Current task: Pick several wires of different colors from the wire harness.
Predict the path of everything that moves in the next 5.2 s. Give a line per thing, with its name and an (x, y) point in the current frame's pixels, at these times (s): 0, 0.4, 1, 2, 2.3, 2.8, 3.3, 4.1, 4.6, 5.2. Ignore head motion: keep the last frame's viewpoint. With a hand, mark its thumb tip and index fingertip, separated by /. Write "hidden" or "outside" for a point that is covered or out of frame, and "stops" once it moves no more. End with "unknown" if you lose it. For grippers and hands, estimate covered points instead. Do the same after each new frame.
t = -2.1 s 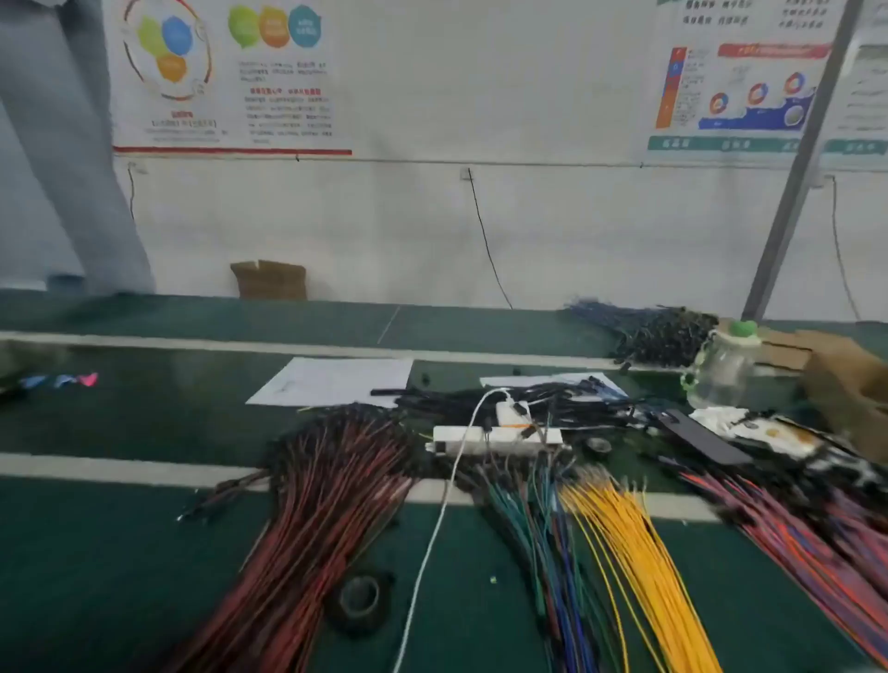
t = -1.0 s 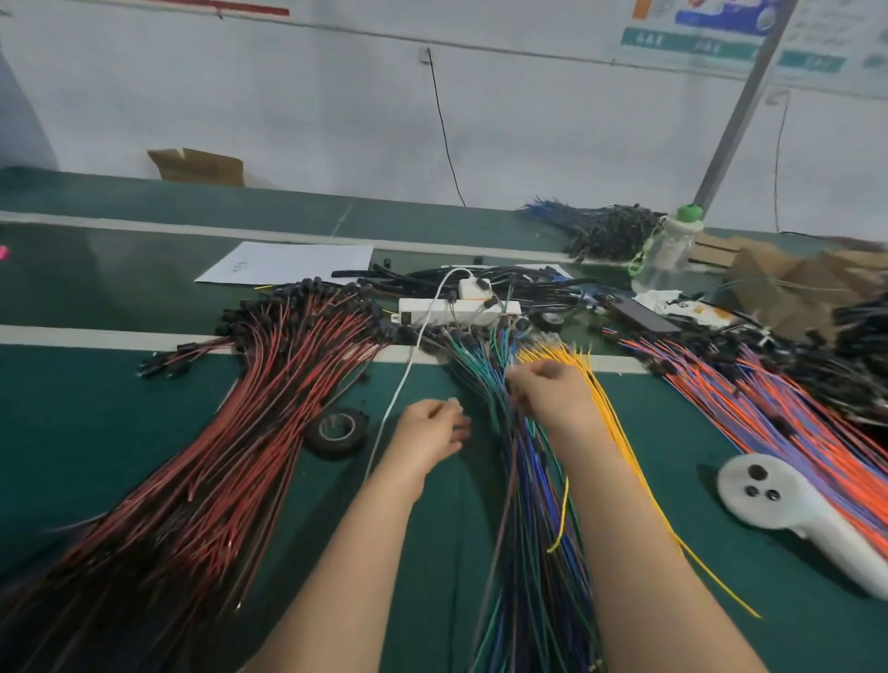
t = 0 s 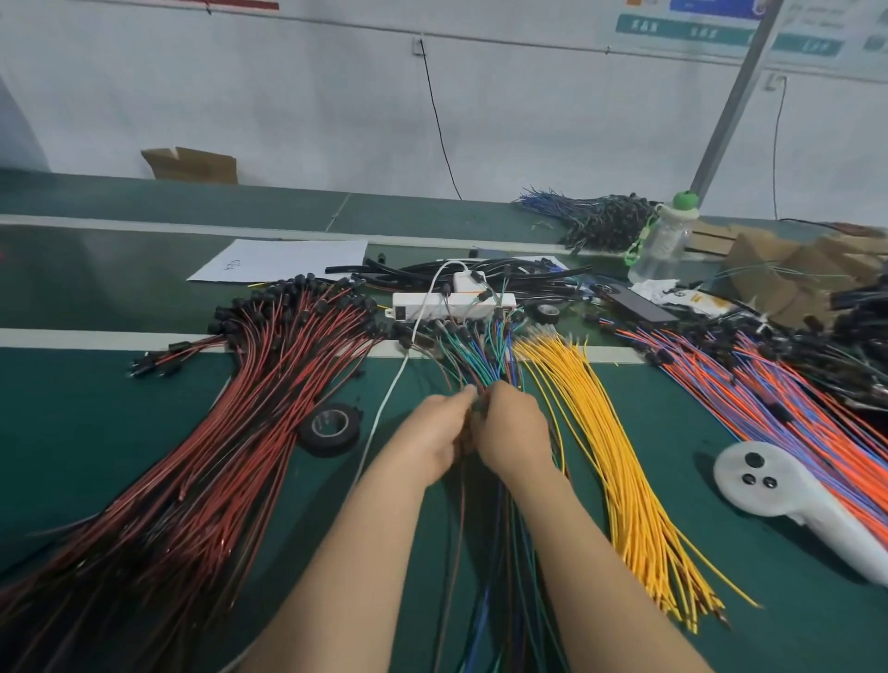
small bunch of multicolored wires: (463, 465) (400, 473) (461, 461) (472, 482) (478, 487) (499, 485) (499, 496) (489, 492) stops
left hand: (474, 385)/(484, 400) (401, 367)/(414, 374) (490, 387)/(510, 391) (486, 410)/(507, 417) (500, 408)/(512, 413) (511, 409)/(514, 426) (517, 431)/(518, 455) (496, 416)/(506, 428) (499, 415)/(505, 422) (501, 416)/(509, 417)
right hand: (482, 412)/(483, 404) (468, 410)/(468, 400) (492, 379)/(479, 387) (493, 398)/(491, 410) (508, 390)/(508, 398) (524, 388)/(525, 389) (512, 393)/(516, 414) (522, 389)/(532, 394) (514, 395)/(517, 423) (523, 402)/(526, 390)

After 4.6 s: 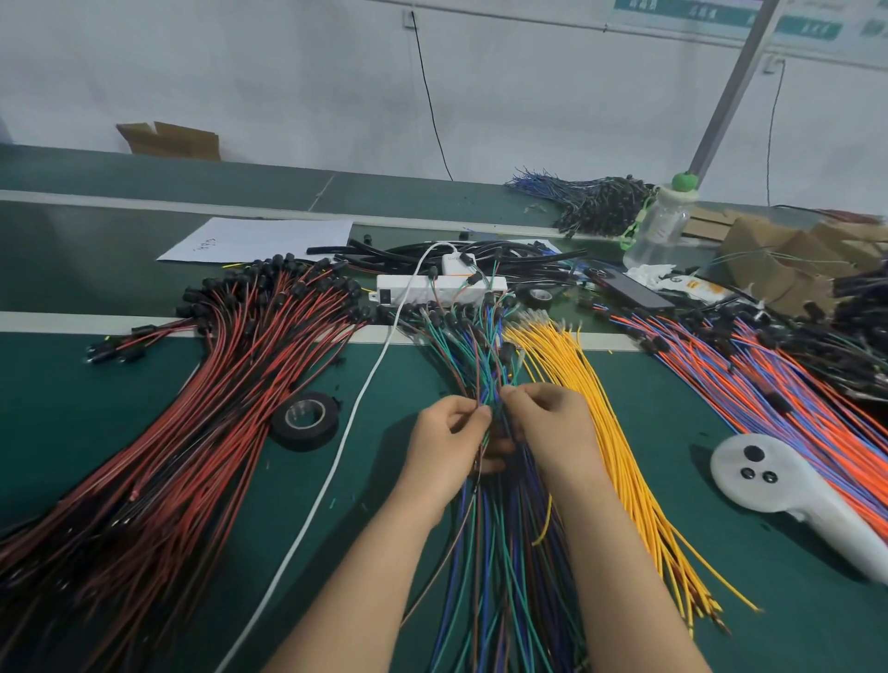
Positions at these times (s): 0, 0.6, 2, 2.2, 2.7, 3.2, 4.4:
small bunch of multicolored wires: (475, 486) (477, 484) (259, 402) (285, 421) (390, 413) (446, 402) (451, 481)
left hand: (487, 406)/(493, 413) (489, 407)/(497, 408) (226, 265)/(251, 269) (249, 310)/(279, 313) (411, 268)/(439, 283) (474, 229)/(498, 220) (450, 358)/(471, 363)
right hand: (504, 384)/(506, 414) (513, 392)/(516, 379) (342, 335)/(343, 331) (393, 305)/(384, 284) (419, 346)/(397, 330) (554, 403)/(555, 410) (448, 454)/(458, 487)

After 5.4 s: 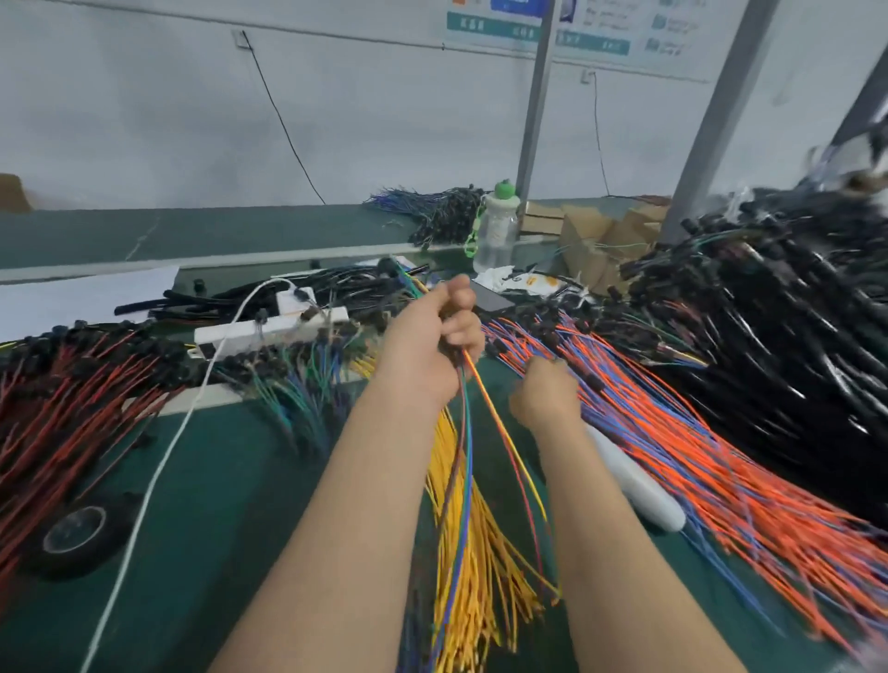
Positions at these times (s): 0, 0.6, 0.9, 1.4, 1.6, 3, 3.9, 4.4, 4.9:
small bunch of multicolored wires: (468, 409) (449, 417) (443, 415) (347, 398) (295, 409) (398, 361) (443, 313) (506, 263) (516, 266)
left hand: (457, 283)/(471, 280) (442, 335)/(454, 333) (439, 333)/(447, 330) (318, 295)/(335, 300) (240, 298)/(257, 303) (306, 392)/(318, 386) (344, 355)/(352, 352) (385, 309)/(382, 305) (397, 244)/(399, 238)
right hand: (520, 383)/(534, 374) (508, 380)/(523, 364) (507, 299)/(503, 296) (378, 325)/(398, 312) (298, 371)/(301, 410) (388, 309)/(367, 359) (449, 281)/(416, 307) (497, 246)/(468, 259) (503, 253)/(478, 263)

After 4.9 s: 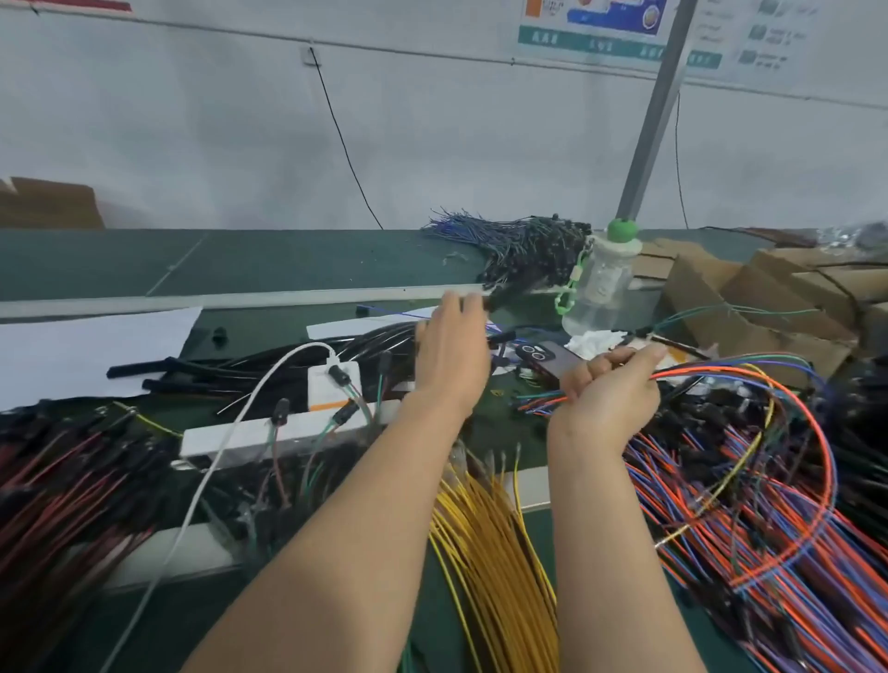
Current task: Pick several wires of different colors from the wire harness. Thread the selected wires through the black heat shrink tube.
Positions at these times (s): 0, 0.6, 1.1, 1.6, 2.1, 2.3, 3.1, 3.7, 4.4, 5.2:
small bunch of multicolored wires: (680, 370) outside outside outside outside outside outside outside outside outside
black heat shrink tube: (493, 300) outside outside outside outside outside outside outside outside outside
left hand: (476, 311)/(478, 299) outside outside outside outside outside outside outside outside outside
right hand: (651, 342)/(612, 359) outside outside outside outside outside outside outside outside outside

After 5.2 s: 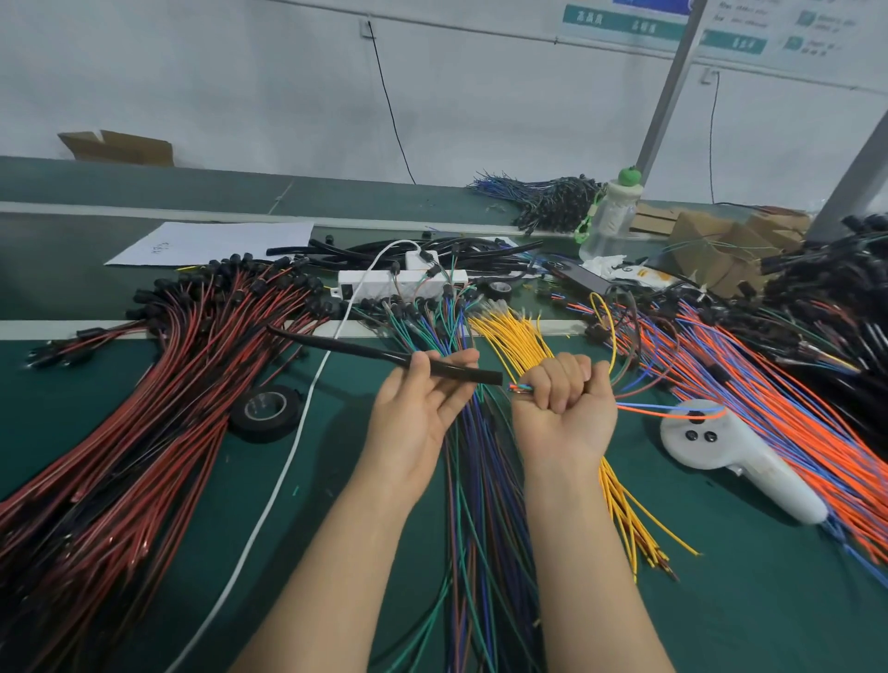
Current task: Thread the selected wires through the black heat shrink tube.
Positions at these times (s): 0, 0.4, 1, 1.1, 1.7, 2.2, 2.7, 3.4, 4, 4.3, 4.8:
small bunch of multicolored wires: (619, 400) (624, 402) (630, 411) (633, 410) (610, 418) (621, 403) (626, 405) (593, 384) (478, 349) (437, 347) (398, 371)
black heat shrink tube: (386, 357) (407, 361) (399, 373) (398, 376) (313, 382) (298, 375) (343, 395) (339, 405) (260, 354) (245, 375) (284, 385)
left hand: (421, 348)/(445, 356) (492, 380)/(492, 382) (499, 389)/(498, 383) (501, 391)/(502, 388) (505, 398)/(526, 382) (496, 389)/(501, 390) (498, 387)/(509, 392) (501, 381)/(508, 381) (430, 338)/(439, 333) (417, 341)/(420, 334) (449, 360)/(458, 355)
right hand: (598, 353)/(587, 381) (610, 356)/(589, 380) (615, 364)/(595, 387) (620, 363)/(597, 385) (563, 376)/(574, 404) (591, 363)/(581, 383) (600, 355)/(591, 391) (587, 339)/(539, 360) (583, 304)/(556, 335) (543, 316)/(526, 319) (502, 322)/(474, 330)

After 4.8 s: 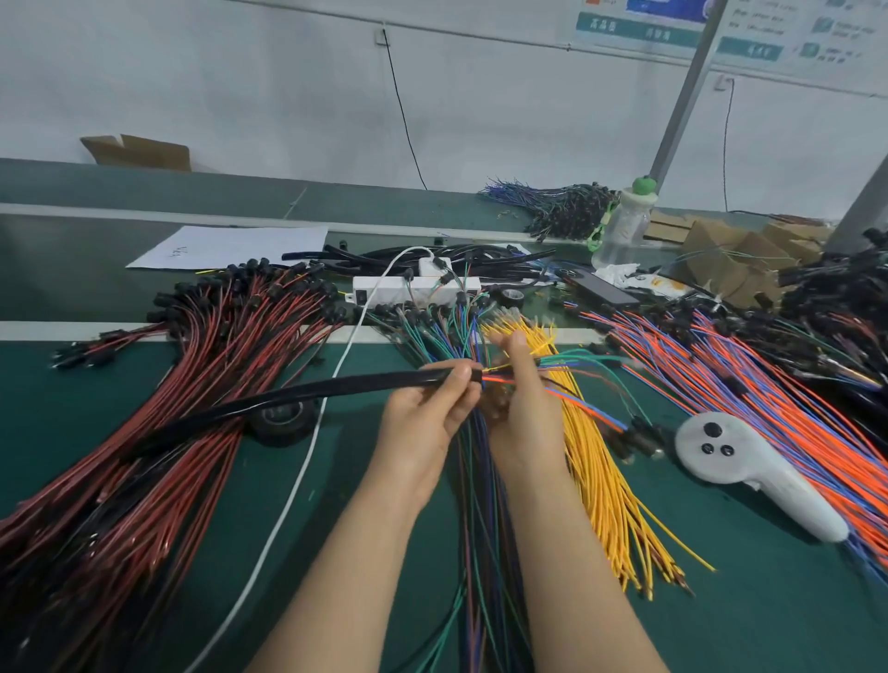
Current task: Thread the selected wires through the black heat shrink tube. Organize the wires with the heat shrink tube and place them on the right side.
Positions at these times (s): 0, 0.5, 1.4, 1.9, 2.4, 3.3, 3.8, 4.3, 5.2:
small bunch of multicolored wires: (413, 379) (395, 383) (338, 385) (319, 393) (323, 397) (535, 289) (838, 330) outside hidden
black heat shrink tube: (302, 391) (307, 393) (309, 392) (305, 395) (316, 400) (527, 291) (834, 331) outside hidden
left hand: (464, 369)/(474, 364) (473, 371)/(485, 368) (422, 353)/(442, 352) (456, 363)/(479, 362) (409, 357)/(426, 358) (564, 298)/(553, 318) unknown
right hand: (517, 332)/(489, 340) (530, 341)/(506, 368) unknown

